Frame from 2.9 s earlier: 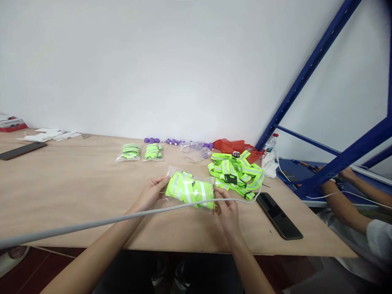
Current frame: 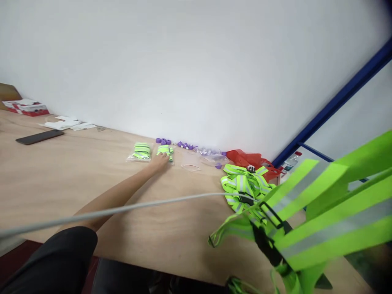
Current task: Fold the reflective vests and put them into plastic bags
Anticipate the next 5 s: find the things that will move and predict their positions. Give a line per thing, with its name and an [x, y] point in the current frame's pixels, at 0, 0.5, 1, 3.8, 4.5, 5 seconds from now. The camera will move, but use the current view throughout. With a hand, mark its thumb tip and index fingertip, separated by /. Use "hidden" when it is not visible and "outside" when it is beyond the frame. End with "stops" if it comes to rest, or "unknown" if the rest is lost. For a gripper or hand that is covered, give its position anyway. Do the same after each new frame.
neon green reflective strap vest: [165, 152] [166, 171] [180, 215] [220, 183] stops
neon green reflective strap vest: [141, 151] [141, 151] [141, 151] [149, 209] [175, 251] [178, 237]
clear plastic zip bag: [164, 154] [166, 170] [182, 216] [175, 157] stops
clear plastic zip bag: [140, 153] [140, 153] [140, 153] [148, 207] [191, 255] [186, 247]
left hand: [170, 165]/[169, 159] [168, 158]/[169, 161] [196, 203]/[194, 205] [161, 184]/[157, 186] [216, 243]/[200, 248] [169, 205]/[165, 212]

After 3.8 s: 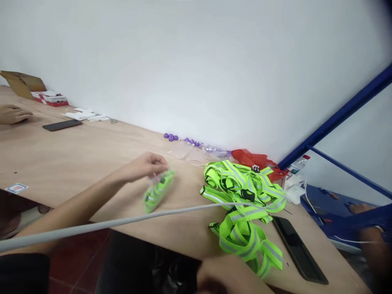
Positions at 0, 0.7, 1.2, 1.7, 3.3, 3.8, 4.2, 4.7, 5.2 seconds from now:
neon green reflective strap vest: [159, 191] [179, 226] [182, 216] [183, 214] hidden hidden hidden [234, 140] [222, 175]
clear plastic zip bag: [158, 189] [189, 228] [185, 222] [185, 216] [156, 159] [161, 155] [165, 152] [169, 148] [169, 148]
left hand: [170, 170]/[165, 173] [218, 224]/[202, 228] [176, 190]/[172, 197] [170, 193]/[172, 194] [154, 162]/[155, 161] unknown
right hand: [188, 270]/[199, 281] [203, 219]/[197, 229] [209, 217]/[210, 229] [209, 216]/[212, 221] unknown

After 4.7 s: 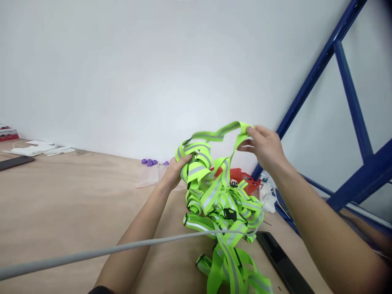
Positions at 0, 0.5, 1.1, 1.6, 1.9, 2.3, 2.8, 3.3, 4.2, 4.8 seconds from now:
neon green reflective strap vest: [202, 203] [202, 203] [202, 203] [202, 203] [202, 203] [202, 203] [202, 203] [202, 203] [201, 189] [196, 175]
neon green reflective strap vest: [205, 163] [202, 194] [206, 193] [206, 195] [202, 197] [202, 192] [205, 189] [245, 176] [229, 191] [229, 191]
left hand: [194, 154]/[196, 152] [206, 156]/[209, 160] [212, 163]/[210, 171] [218, 169]/[217, 170] [218, 180]/[215, 167] [200, 166]/[203, 160] [206, 162]/[208, 157] [205, 166]/[205, 157] [197, 178]/[200, 175] [190, 161]/[187, 155]
right hand: [242, 127]/[243, 135] [209, 183]/[206, 178] [211, 190]/[209, 185] [211, 188]/[208, 184] [214, 186]/[210, 181] [211, 187]/[210, 176] [208, 203]/[203, 179] [255, 171]/[260, 168] [237, 208]/[237, 189] [237, 202]/[234, 197]

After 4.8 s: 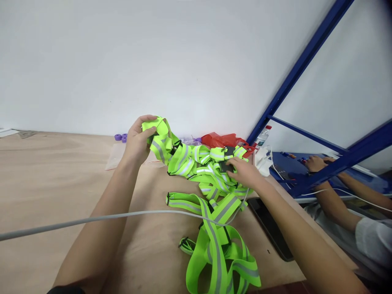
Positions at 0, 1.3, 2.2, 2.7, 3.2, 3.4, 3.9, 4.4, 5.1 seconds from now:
neon green reflective strap vest: [171, 149] [179, 145] [200, 154] [191, 152] [208, 154] [220, 155] [200, 150] [202, 159] [205, 170]
neon green reflective strap vest: [220, 162] [243, 161] stops
left hand: [160, 129]/[157, 120] [164, 132]/[174, 123] [202, 151]/[204, 135] [194, 139]/[194, 133] [199, 144]/[190, 154] [199, 144]/[187, 155] [155, 112]/[158, 111] [176, 141]/[171, 147] [203, 143]/[199, 148]
right hand: [229, 173]/[226, 167] [189, 156]/[189, 151] [202, 152]/[204, 143] [202, 158]/[201, 144] [215, 148]/[209, 142] [217, 149]/[217, 144] [244, 134]/[234, 133] [227, 148]/[227, 151] [201, 163]/[195, 166]

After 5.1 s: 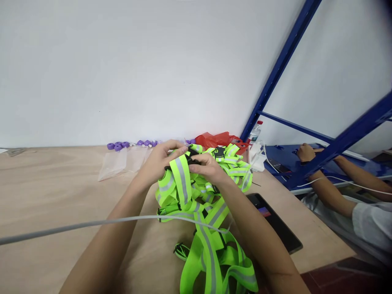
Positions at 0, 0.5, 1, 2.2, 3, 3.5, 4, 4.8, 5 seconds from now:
neon green reflective strap vest: [211, 255] [211, 255] [212, 266] hidden [143, 210] [152, 183] [159, 172] [161, 176] [162, 176]
neon green reflective strap vest: [181, 178] [212, 153] [203, 161] stops
left hand: [188, 147]/[186, 152] [188, 177]/[187, 178] [205, 234]/[209, 219] unknown
right hand: [188, 168]/[184, 171] [220, 150]/[220, 143] [259, 214]/[263, 197] [276, 239]/[284, 226] [168, 171]/[170, 148] [177, 152]/[177, 140] [175, 149]/[174, 138] [180, 148]/[177, 134] [182, 150]/[178, 132]

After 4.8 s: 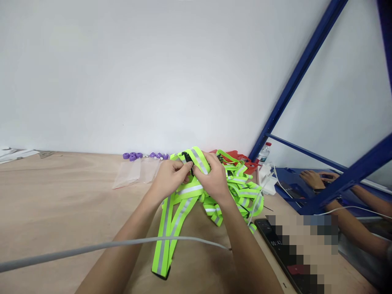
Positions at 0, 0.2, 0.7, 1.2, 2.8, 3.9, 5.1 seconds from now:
neon green reflective strap vest: [185, 189] [185, 189] [176, 177] [191, 167] [183, 197] [171, 214] [173, 228]
left hand: [194, 162]/[189, 180] [192, 160]/[189, 176] [130, 134]/[136, 146] [126, 131]/[128, 137] [89, 138]/[57, 110] [166, 191]/[164, 184] [151, 187]/[149, 185]
right hand: [197, 165]/[194, 152] [198, 166]/[196, 150] [210, 164]/[213, 159] [227, 152]/[228, 147] [232, 164]/[239, 134] [206, 199]/[194, 199] [188, 206]/[189, 202]

